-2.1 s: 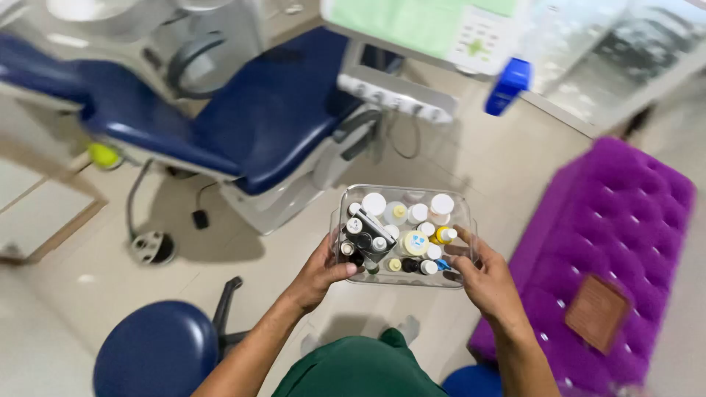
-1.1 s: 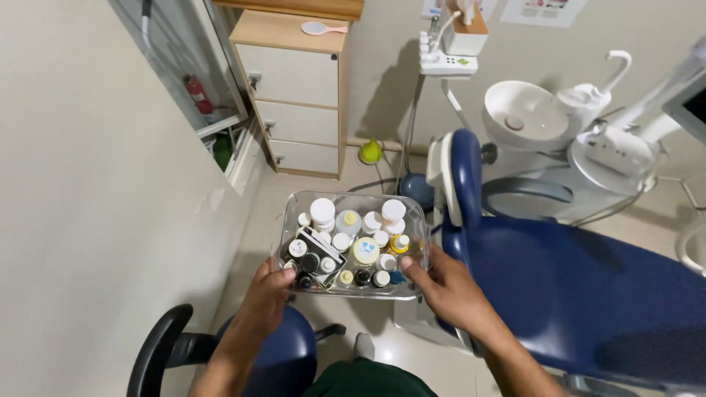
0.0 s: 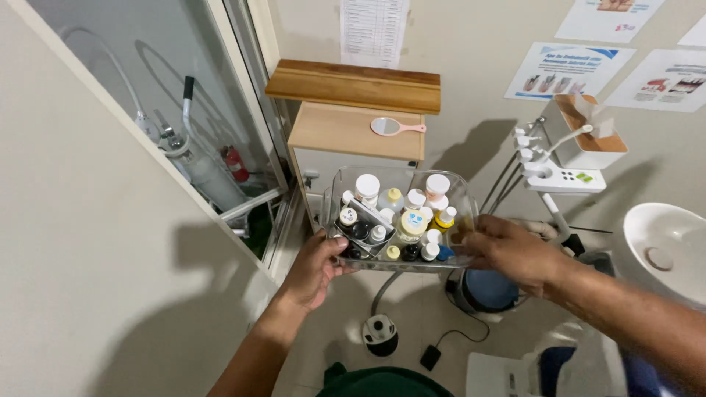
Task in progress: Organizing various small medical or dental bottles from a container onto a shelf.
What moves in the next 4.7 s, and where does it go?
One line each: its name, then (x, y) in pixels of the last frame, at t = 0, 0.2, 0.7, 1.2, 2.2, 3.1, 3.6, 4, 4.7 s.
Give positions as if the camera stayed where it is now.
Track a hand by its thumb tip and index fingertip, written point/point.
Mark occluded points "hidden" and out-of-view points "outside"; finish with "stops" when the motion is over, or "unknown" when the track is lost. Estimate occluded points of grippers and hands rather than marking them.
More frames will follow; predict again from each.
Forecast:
clear plastic container of bottles: (402, 218) (401, 193) (421, 152) (423, 144) (421, 132) (432, 126) stops
small pinkish jar with white cap: (437, 187) (437, 187) (437, 187) (437, 187) (437, 187) (469, 113) (493, 94) (545, 62) (545, 59)
small green and white bottle box: (364, 226) (364, 226) (364, 226) (364, 226) (364, 226) (364, 226) (364, 226) (364, 226) (407, 131)
left hand: (341, 242)/(352, 231) (340, 221)/(353, 210) (349, 177)/(353, 172) (355, 164)/(359, 166) (362, 161)/(369, 160) (366, 165)/(372, 165) (366, 166)/(374, 161) (363, 167)/(369, 160) (387, 174)/(380, 129)
right hand: (468, 236)/(455, 232) (466, 215)/(457, 215) (468, 186)/(465, 181) (461, 184)/(459, 182) (481, 180)/(477, 175) (458, 148)/(456, 134) (470, 132)/(481, 111) (522, 78)/(548, 68) (528, 78)/(539, 71)

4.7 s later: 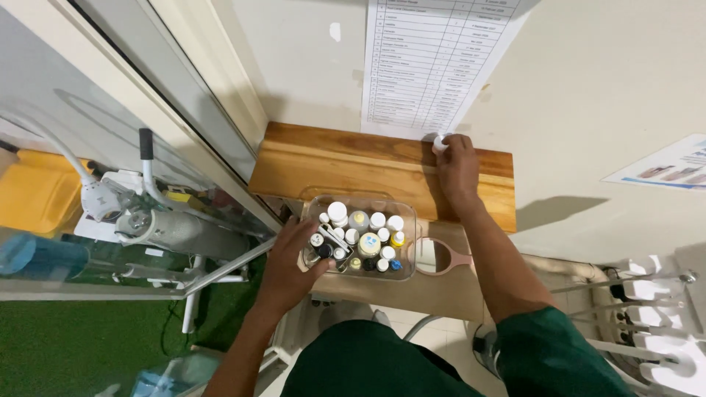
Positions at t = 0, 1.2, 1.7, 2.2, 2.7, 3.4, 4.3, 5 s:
small green and white bottle box: (330, 244) (325, 231) (348, 215) (406, 145) (409, 145) (414, 140) stops
left hand: (330, 265)/(315, 224) (340, 242)/(318, 210) (357, 242)/(316, 187) (316, 250)/(289, 215) (295, 252)/(268, 223) (291, 252)/(271, 227) (293, 251)/(278, 230) (356, 229)/(369, 214)
right hand: (436, 150)/(443, 144) (337, 254)/(340, 226) (355, 244)/(353, 198) (410, 162)/(410, 133) (413, 162)/(419, 130) (421, 158)/(442, 128) (426, 158)/(457, 142) (363, 253)/(370, 227)

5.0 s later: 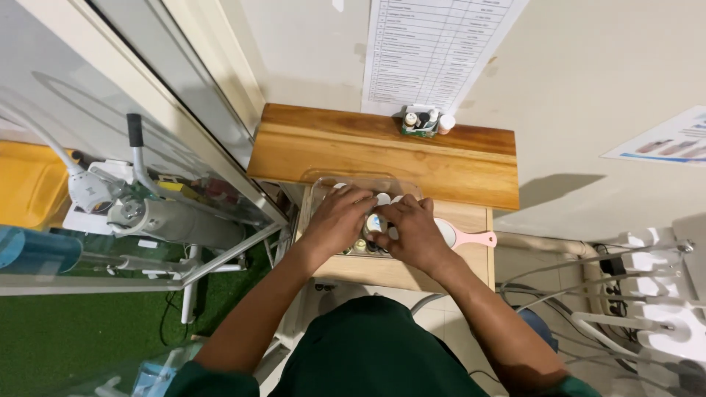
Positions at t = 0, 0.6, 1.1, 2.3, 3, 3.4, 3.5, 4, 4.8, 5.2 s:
clear bottle with cream and blue lid: (374, 224) (377, 225) (380, 226) (399, 205) (404, 123) (405, 160) (398, 196) (380, 225) (384, 237) (384, 237)
white jar with wide white lid: hidden hidden (349, 194) (354, 183) (327, 199) (322, 202) (337, 203) (349, 202) (349, 207) (352, 208)
left hand: (362, 216)/(375, 201) (347, 204)/(357, 191) (348, 205)/(352, 184) (358, 195)/(362, 170) (334, 211)/(331, 184) (331, 215)/(325, 186) (342, 214)/(338, 185) (355, 213)/(356, 187) (358, 217)/(357, 189) (362, 217)/(358, 192)
right hand: (370, 240)/(376, 213) (374, 239)/(378, 214) (378, 239)/(383, 216) (404, 215)/(409, 187) (405, 128)/(414, 104) (409, 166)/(417, 140) (408, 207)/(408, 178) (387, 244)/(378, 216) (454, 147)/(460, 139) (442, 139)/(450, 128)

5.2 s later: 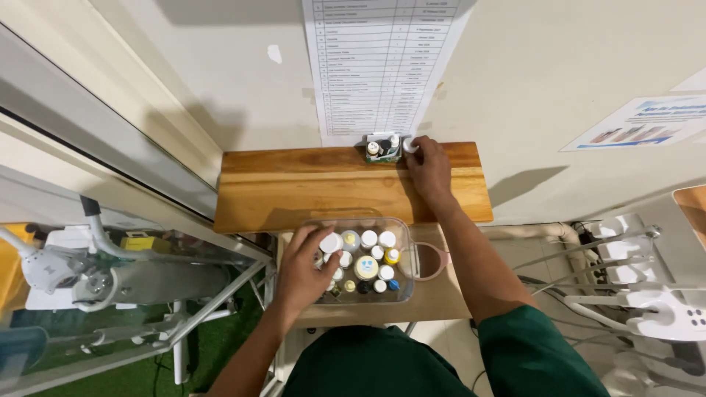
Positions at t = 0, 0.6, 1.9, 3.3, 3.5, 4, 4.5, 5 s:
black dropper bottle with white label: (384, 147) (384, 149) (406, 167) (417, 137) (417, 137) (429, 146) (423, 148) (399, 146)
small brown bottle with cream cap: (373, 150) (373, 150) (373, 150) (378, 147) (378, 147) (391, 138) (395, 143) (379, 140)
left hand: (340, 252)/(332, 227) (338, 256)/(332, 230) (393, 174)/(397, 163) (377, 154)/(376, 136) (383, 157)/(377, 143) (384, 131)/(397, 118) (391, 134)/(402, 120) (380, 145)/(379, 129)
right hand: (408, 156)/(414, 145) (385, 157)/(384, 140) (404, 191)/(419, 181) (428, 129)/(422, 123) (427, 131)/(421, 125) (442, 138)/(435, 130) (436, 137)/(426, 126) (405, 143)/(405, 135)

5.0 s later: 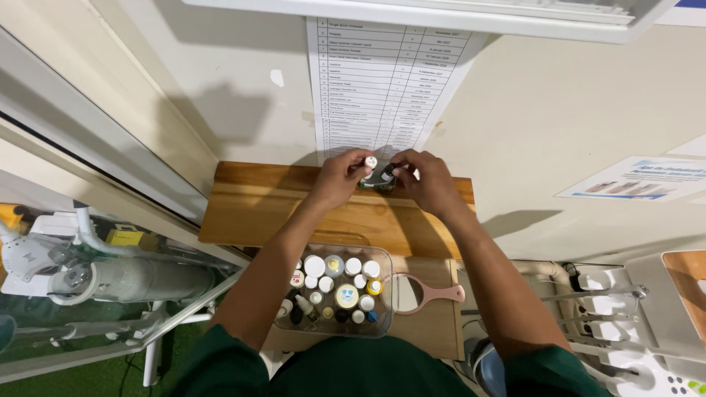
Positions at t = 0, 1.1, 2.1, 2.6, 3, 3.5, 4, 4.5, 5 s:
yellow bottle with white cap: (374, 287) (374, 287) (374, 287) (374, 287) (374, 287) (374, 287) (374, 288) (372, 263) (383, 232)
left hand: (371, 170)/(371, 155) (361, 181)/(363, 166) (371, 177)/(364, 166) (373, 178)/(366, 167) (371, 179)/(366, 168) (361, 186)/(356, 177) (307, 287)/(320, 263) (361, 284)/(363, 249) (381, 258)/(387, 225)
right hand: (394, 172)/(395, 164) (384, 179)/(378, 168) (408, 185)/(419, 173) (409, 184)/(418, 174) (410, 184)/(418, 174) (411, 193)/(419, 185) (383, 297)/(374, 279) (382, 261)/(381, 250) (392, 209)/(394, 207)

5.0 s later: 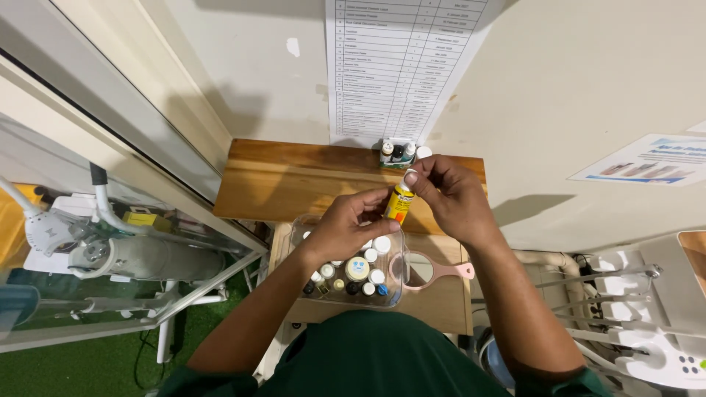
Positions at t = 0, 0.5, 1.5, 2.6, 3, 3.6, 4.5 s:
yellow bottle with white cap: (400, 200) (402, 198) (445, 168) (441, 152) stops
white jar with wide white lid: hidden hidden (347, 242) (326, 243) (329, 242) (337, 210) (396, 194)
left hand: (396, 227)/(402, 196) (400, 230)/(407, 190) (368, 217)/(367, 186) (322, 262)/(321, 232) (329, 260)/(330, 229) (332, 220)/(346, 193) (388, 199)/(395, 174)
right hand: (410, 177)/(411, 177) (411, 166)/(410, 170) (447, 166)/(451, 162) (444, 149)/(454, 141) (415, 205)/(414, 199) (419, 289)/(416, 255) (398, 215)/(401, 183)

